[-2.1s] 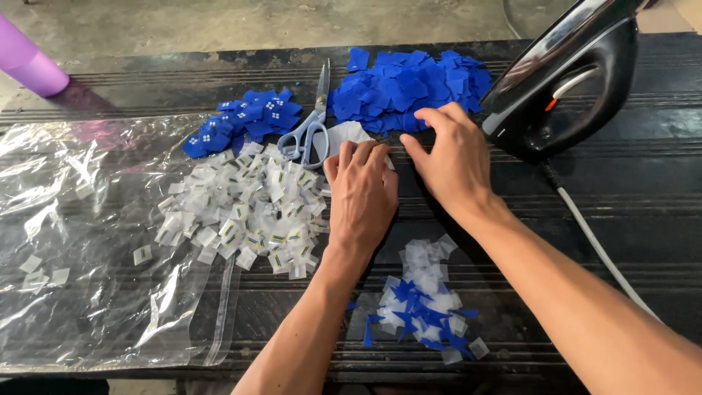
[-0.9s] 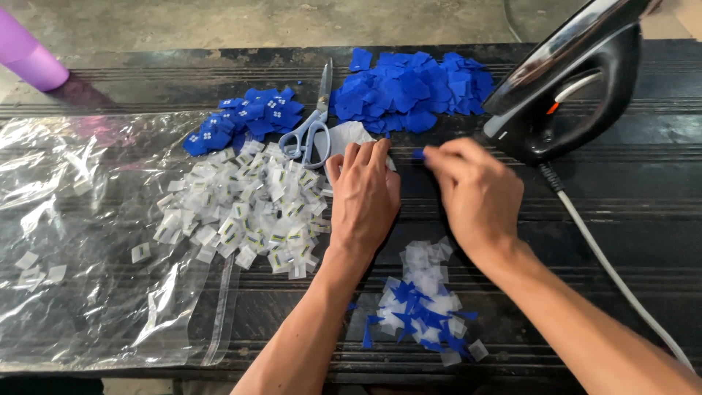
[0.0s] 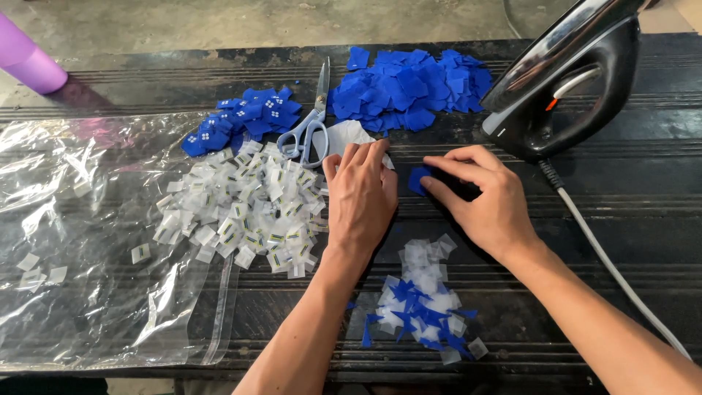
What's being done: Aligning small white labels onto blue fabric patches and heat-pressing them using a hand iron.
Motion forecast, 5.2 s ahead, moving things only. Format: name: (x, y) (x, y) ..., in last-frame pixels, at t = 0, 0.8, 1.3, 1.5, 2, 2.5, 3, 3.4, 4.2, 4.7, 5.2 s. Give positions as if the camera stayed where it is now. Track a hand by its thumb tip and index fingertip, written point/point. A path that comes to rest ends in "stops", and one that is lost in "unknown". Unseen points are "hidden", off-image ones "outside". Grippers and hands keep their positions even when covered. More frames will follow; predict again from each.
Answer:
left hand: (380, 170)/(389, 145) (373, 169)/(384, 150) (268, 198)/(272, 177) (279, 215)/(253, 192) (273, 217)/(252, 189) (271, 197)/(261, 176) (267, 179)/(265, 165) (276, 172)/(268, 169) (416, 163)/(420, 157) (422, 180)/(427, 174) (416, 177)/(420, 175)
right hand: (422, 183)/(424, 159) (422, 192)/(424, 167) (435, 173)/(434, 163) (436, 173)/(435, 163) (439, 172)/(434, 165) (439, 173)/(434, 166) (439, 172)/(434, 165) (440, 172)/(434, 165) (427, 185)/(426, 168) (430, 175)/(427, 165) (426, 204)/(430, 178)

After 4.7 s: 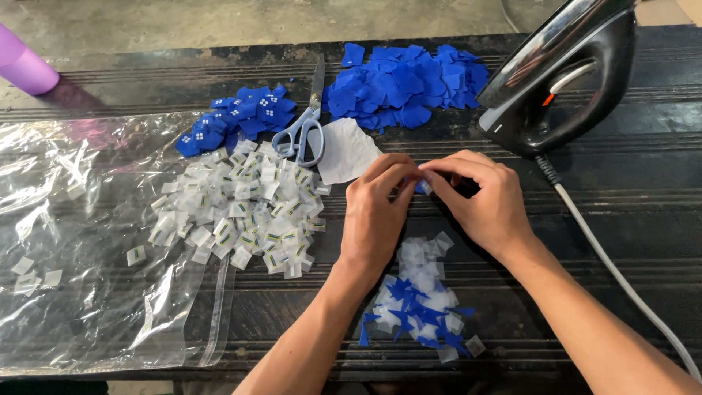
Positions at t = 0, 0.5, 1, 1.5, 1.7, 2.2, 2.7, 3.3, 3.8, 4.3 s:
small translucent white label: (424, 188) (428, 189) (435, 178) (431, 174) (430, 173) (422, 170) stops
left hand: (417, 179)/(421, 173) (410, 176)/(415, 174) (409, 178)/(412, 178) (412, 172)/(420, 165) (427, 176)/(431, 162) (415, 171)/(416, 166) (416, 173)/(414, 168) (415, 185)/(413, 179) stops
right hand: (425, 174)/(421, 164) (421, 203)/(425, 176) (435, 174)/(435, 166) (429, 183)/(434, 167) (428, 176)/(438, 139) (418, 182)/(427, 164) (416, 180)/(419, 167) (422, 177)/(419, 167) (426, 176)/(424, 157) (420, 178)/(420, 156)

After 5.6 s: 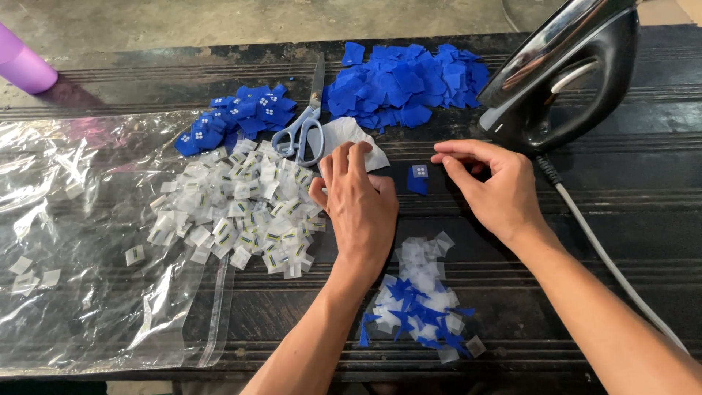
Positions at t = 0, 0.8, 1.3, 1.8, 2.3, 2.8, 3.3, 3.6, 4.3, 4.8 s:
black clothes iron: (568, 78) (568, 78) (568, 78) (568, 78) (568, 78) (568, 78) (568, 78) (572, 67) (532, 164) (526, 184)
white pressing paper: (351, 140) (424, 157) (423, 170) (423, 172) (419, 175) (425, 176) stops
left hand: (371, 187)/(369, 154) (432, 195)/(445, 181) (419, 185)/(404, 144) (425, 194)/(407, 162) (424, 197)/(406, 166) (424, 196)/(408, 162) (424, 190)/(408, 162) (424, 193)/(408, 163) (425, 194)/(409, 162) (429, 200)/(409, 159)
right hand: (442, 162)/(432, 147) (450, 148)/(448, 128) (442, 163)/(445, 139) (444, 159)/(449, 145) (431, 174)/(437, 162) (461, 145)/(457, 141) (598, 85)/(608, 99) (603, 77)/(609, 89) (506, 101)/(561, 133) (490, 142)/(566, 151)

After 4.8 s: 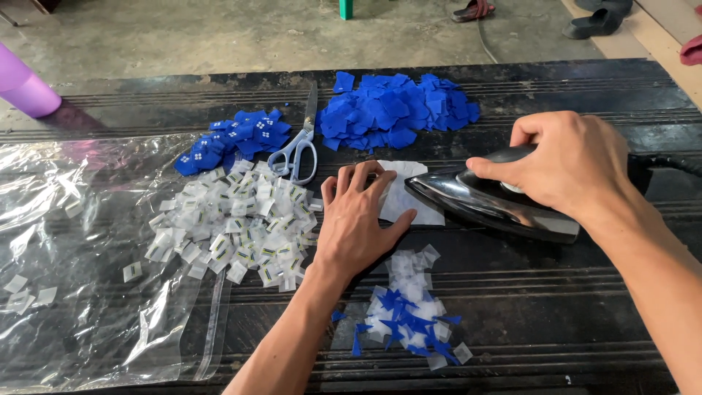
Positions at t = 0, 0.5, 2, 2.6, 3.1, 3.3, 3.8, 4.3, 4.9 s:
black clothes iron: (499, 197) (493, 195) (502, 172) (511, 96) stops
white pressing paper: (410, 193) (409, 193) (411, 192) (411, 192) (411, 192) (412, 192) (417, 188) (414, 172) (415, 166)
left hand: (414, 213)/(395, 177) (414, 212)/(395, 176) (413, 214)/(394, 178) (414, 213)/(394, 177) (414, 212)/(394, 177) (413, 209)/(395, 176) (398, 230)/(404, 198) (395, 192)/(402, 188) (392, 180)/(397, 184)
right hand: (466, 161)/(532, 168) (459, 164)/(523, 167) (475, 135)/(525, 148) (571, 50)/(561, 75) (569, 76)/(553, 100) (571, 77)/(551, 90) (462, 184)/(476, 183) (456, 195)/(455, 192) (431, 202)/(415, 194)

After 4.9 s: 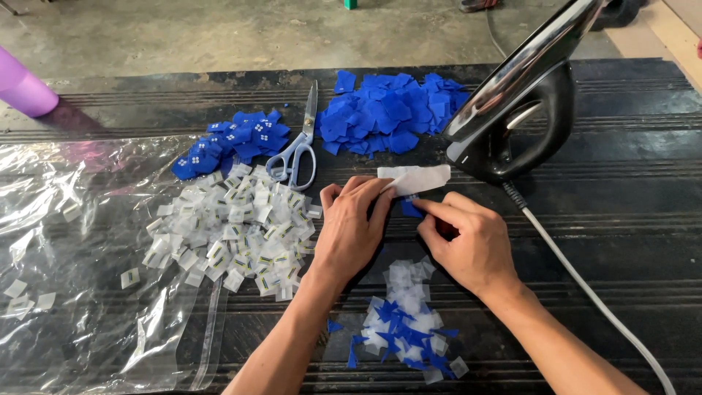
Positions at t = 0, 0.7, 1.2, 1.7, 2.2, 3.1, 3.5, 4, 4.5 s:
white pressing paper: (414, 179) (361, 179) (335, 168) stops
small translucent white label: hidden (411, 198) (412, 199) (411, 199) (409, 201) (410, 204) (410, 203) (423, 205) (414, 267)
left hand: (391, 191)/(395, 194) (343, 200)/(353, 183) (324, 202)/(341, 180) (360, 189)/(349, 188) (389, 196)/(382, 183) (403, 214)/(407, 200) (400, 213)/(406, 197) (398, 210)/(402, 182) (395, 208)/(398, 188)
right hand: (430, 214)/(414, 206) (430, 213)/(417, 207) (431, 213)/(417, 209) (430, 213)/(416, 209) (427, 205)/(420, 198) (410, 210)/(411, 193) (411, 209)/(412, 195) (430, 203)/(429, 204) (415, 271)/(415, 259)

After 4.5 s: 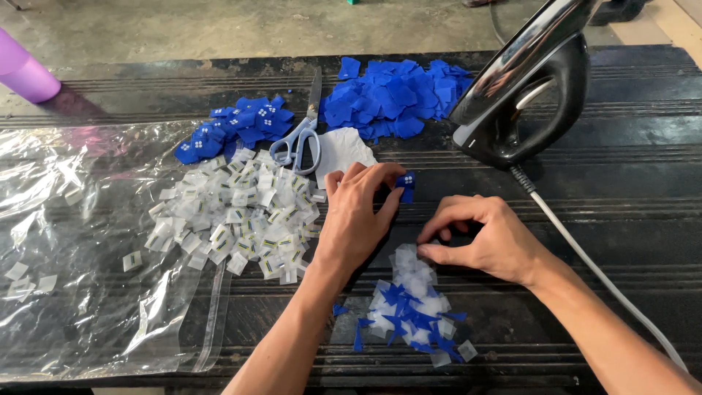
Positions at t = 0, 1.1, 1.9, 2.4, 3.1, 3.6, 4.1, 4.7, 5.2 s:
blue fabric patch: (406, 187) (399, 184) (255, 120) hidden hidden hidden hidden hidden hidden
left hand: (400, 191)/(403, 172) (393, 185)/(393, 169) (263, 122)/(266, 120) (383, 165)/(386, 160) (377, 167)/(383, 168) (377, 167)/(383, 167) (376, 168)/(382, 167) (379, 169)/(385, 167) (266, 213)/(267, 199)
right hand: (421, 255)/(421, 243) (412, 181)/(410, 170) (425, 177)/(412, 172) (416, 178)/(406, 170) (407, 139)/(405, 135) (411, 200)/(409, 191) (407, 193)/(412, 178) (411, 191)/(414, 174) (417, 189)/(416, 177)

